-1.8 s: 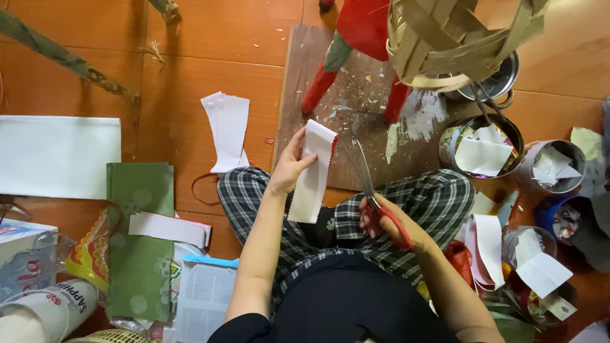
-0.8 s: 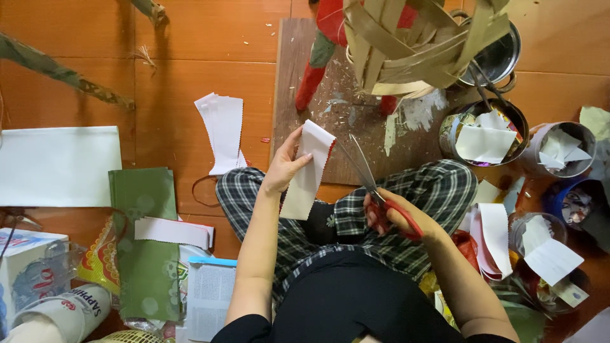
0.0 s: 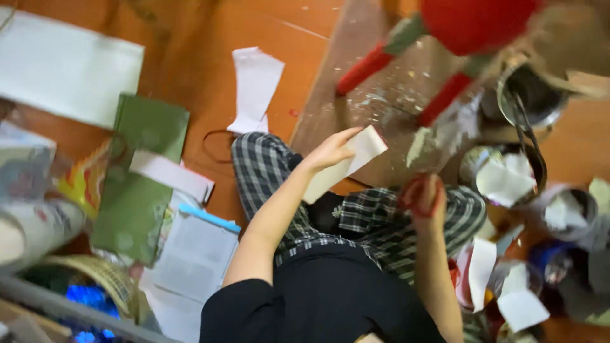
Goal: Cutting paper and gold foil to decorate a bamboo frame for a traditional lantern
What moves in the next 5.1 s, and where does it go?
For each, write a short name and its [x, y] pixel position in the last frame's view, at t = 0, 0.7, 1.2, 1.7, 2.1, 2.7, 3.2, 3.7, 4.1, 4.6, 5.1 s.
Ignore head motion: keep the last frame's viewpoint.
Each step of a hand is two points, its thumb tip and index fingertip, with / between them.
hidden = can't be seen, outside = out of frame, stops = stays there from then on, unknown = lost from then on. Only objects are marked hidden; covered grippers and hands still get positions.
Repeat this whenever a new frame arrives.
red-handled scissors: [422, 189] [451, 159] [450, 153] [449, 150] [450, 150] [451, 150] [450, 144] [450, 145] [449, 143] [452, 138] [444, 152]
folded white and red paper strip: [347, 162] [371, 139] stops
fanned bunch of white paper strips: [255, 90] [255, 90] [261, 94] [267, 88] [272, 91] [277, 97] [264, 83] [267, 87] [265, 77] stops
long white and red paper strips: [172, 175] [172, 175] [172, 175] [172, 175] [172, 175] [172, 175] [172, 175] [172, 175] [172, 175] [172, 175] [159, 191]
left hand: [355, 157]/[363, 131] [275, 111]/[268, 94] [264, 102]/[261, 93] [267, 100]/[263, 85] [272, 92]/[273, 90] [302, 109]/[302, 112] [246, 98]/[236, 90] [248, 122]/[238, 114] [237, 102]/[226, 95] [189, 202]/[181, 195] [190, 200]/[196, 202]
right hand: [436, 174]/[416, 183] [435, 160]/[449, 158] [424, 156]/[455, 144] [422, 155]/[455, 143] [422, 156]/[457, 142] [421, 158]/[455, 143] [418, 156]/[453, 140] [420, 155]/[456, 139] [426, 144]/[458, 131] [439, 133]/[445, 131] [431, 149]/[439, 135]

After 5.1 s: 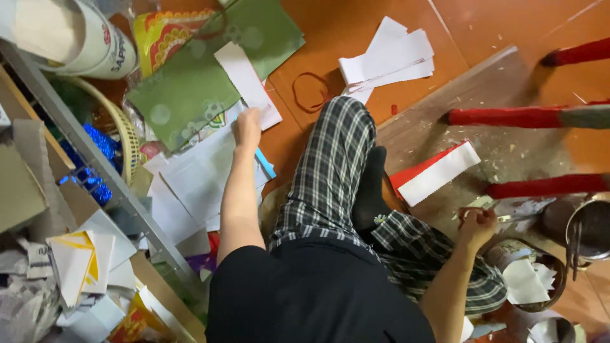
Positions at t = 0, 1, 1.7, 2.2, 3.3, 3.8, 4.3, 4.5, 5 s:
red-handled scissors: [494, 218] [512, 212] [512, 212] [512, 212] [512, 212] [512, 212] [493, 204] [515, 208] [530, 250]
long white and red paper strips: [248, 85] [345, 57] [336, 66] [311, 55] [322, 72] stops
red and white serrated paper strip: hidden [433, 156] [434, 196] [452, 217] [470, 169] [448, 135] [421, 148] [420, 154] [459, 157]
left hand: [255, 113]/[257, 118] [369, 92]/[367, 68] [370, 73]/[375, 72] [249, 51]/[230, 34] [490, 158]/[497, 133] [468, 85]/[479, 94] [439, 105]/[447, 103] [436, 123]/[445, 111] [464, 151]/[478, 133]
right hand: [475, 210]/[488, 205] [467, 164]/[458, 169] [458, 243]/[429, 222] [474, 208]/[476, 208] [464, 176]/[461, 176] [439, 176]/[433, 181] [445, 192]/[471, 199] [461, 191]/[485, 202] [450, 231]/[448, 225]

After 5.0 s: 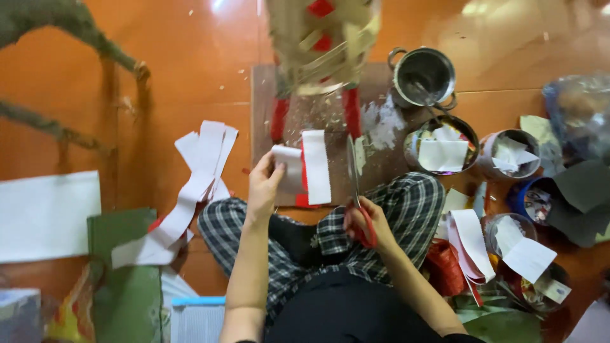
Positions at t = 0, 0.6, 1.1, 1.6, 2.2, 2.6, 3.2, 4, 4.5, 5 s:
red-handled scissors: [357, 202] [333, 222] [339, 223] [340, 190] [304, 243] [324, 220] [326, 217] [328, 218] [351, 189] [368, 142]
red and white serrated paper strip: [289, 171] [291, 176] [304, 190] [310, 196] [276, 201] [272, 187] [275, 193] [269, 192] [280, 194] [283, 197]
left hand: [286, 166]/[279, 147] [288, 174]/[285, 154] [297, 193]/[299, 175] [307, 195]/[306, 179] [275, 174]/[275, 168] [273, 177]/[276, 179] [277, 184]/[280, 189] [269, 186]/[276, 193] [285, 195]/[289, 194] [291, 190]/[296, 188]
right hand: [349, 211]/[345, 206] [353, 244]/[329, 230] [361, 230]/[329, 230] [321, 208]/[331, 177] [310, 248]/[299, 236] [334, 245]/[318, 232] [342, 236]/[321, 229] [344, 242]/[323, 236] [349, 194]/[341, 195] [332, 158]/[330, 154]

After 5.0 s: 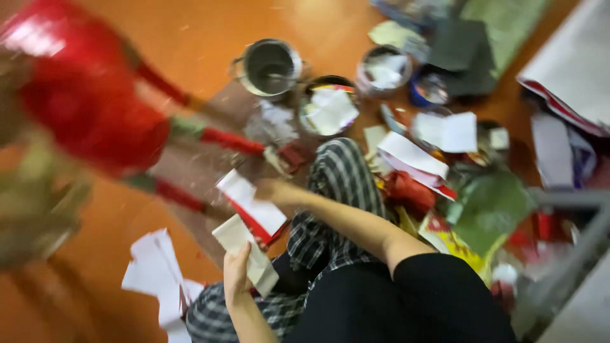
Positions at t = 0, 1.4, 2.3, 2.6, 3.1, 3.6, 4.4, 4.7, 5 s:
red and white serrated paper strip: [246, 253] [250, 196] [252, 200] [251, 201] [249, 198] [254, 203] [250, 200] [248, 204] [248, 208]
thin glue stick: hidden [280, 103] [230, 212] [218, 209] [268, 228] [236, 212] [264, 198] [280, 99] [274, 94]
left hand: [247, 243]/[252, 236] [253, 223]/[252, 223] [268, 218]/[266, 216] [269, 215]/[269, 212] [258, 216]/[262, 214] [265, 217]/[270, 214] [260, 220]/[262, 220] [258, 218]/[259, 219] [254, 222]/[256, 222]
right hand: [267, 186]/[263, 184] [295, 124]/[294, 116] [271, 204]/[259, 198] [261, 203]/[248, 199] [306, 227]/[298, 222] [276, 211]/[263, 204] [289, 198]/[277, 186] [304, 116]/[297, 103] [264, 204]/[266, 201]

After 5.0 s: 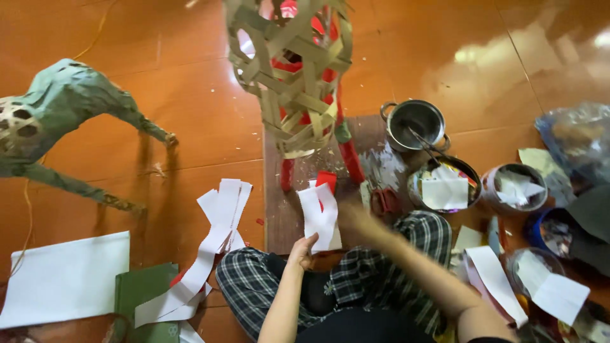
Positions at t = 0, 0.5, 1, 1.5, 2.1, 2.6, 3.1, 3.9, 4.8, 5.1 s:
red and white serrated paper strip: [320, 214] [349, 190] [337, 199] [323, 122] [321, 43] [315, 41] [316, 64] [317, 71] hidden hidden
red and white serrated paper strip: [313, 218] [313, 218] [313, 218] [313, 218] [313, 218] [313, 218] [313, 218] [313, 218] [324, 231] [325, 228]
left hand: [319, 228]/[317, 230] [318, 234]/[296, 220] [326, 200]/[333, 196] [263, 126]/[261, 125] [280, 25]/[283, 26] [285, 18]/[278, 6] [280, 24]/outside [236, 20]/outside [327, 239]/[314, 248] [320, 241]/[314, 243]
right hand: [343, 221]/[346, 220] [362, 197]/[358, 190] [346, 203]/[347, 190] [385, 110]/[387, 102] [350, 13]/outside [342, 21]/outside [356, 29]/[346, 27] [378, 13]/[359, 13] [425, 157]/[428, 157] [428, 161]/[424, 150]

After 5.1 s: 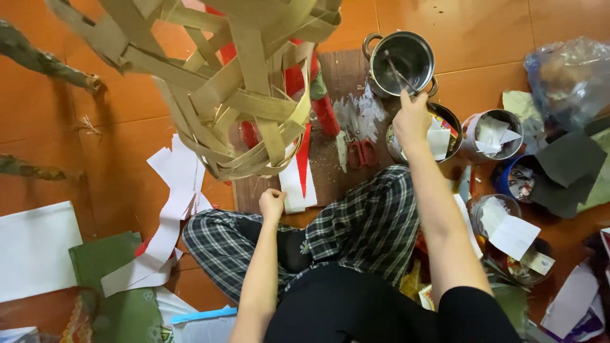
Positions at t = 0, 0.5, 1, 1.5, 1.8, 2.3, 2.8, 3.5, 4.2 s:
red and white serrated paper strip: [292, 181] [287, 168] [287, 166] [282, 161] [281, 163] [288, 169] [283, 169] [273, 171] [290, 173]
thin glue stick: [398, 74] [398, 140] [289, 157] [304, 197] [301, 214] [284, 160] [287, 151] [340, 125] [411, 91]
left hand: [287, 192]/[281, 195] [292, 187]/[282, 182] [298, 183]/[291, 178] [286, 177]/[288, 179] [282, 176]/[282, 180] [294, 186]/[292, 185] [289, 181]/[286, 185] [284, 188]/[275, 172] [281, 181]/[280, 147]
right hand: [404, 104]/[400, 90] [401, 157]/[402, 145] [314, 173]/[304, 163] [330, 215]/[322, 206] [326, 233]/[317, 224] [309, 179]/[297, 169] [308, 176]/[296, 162] [354, 161]/[355, 149] [335, 136]/[314, 130]

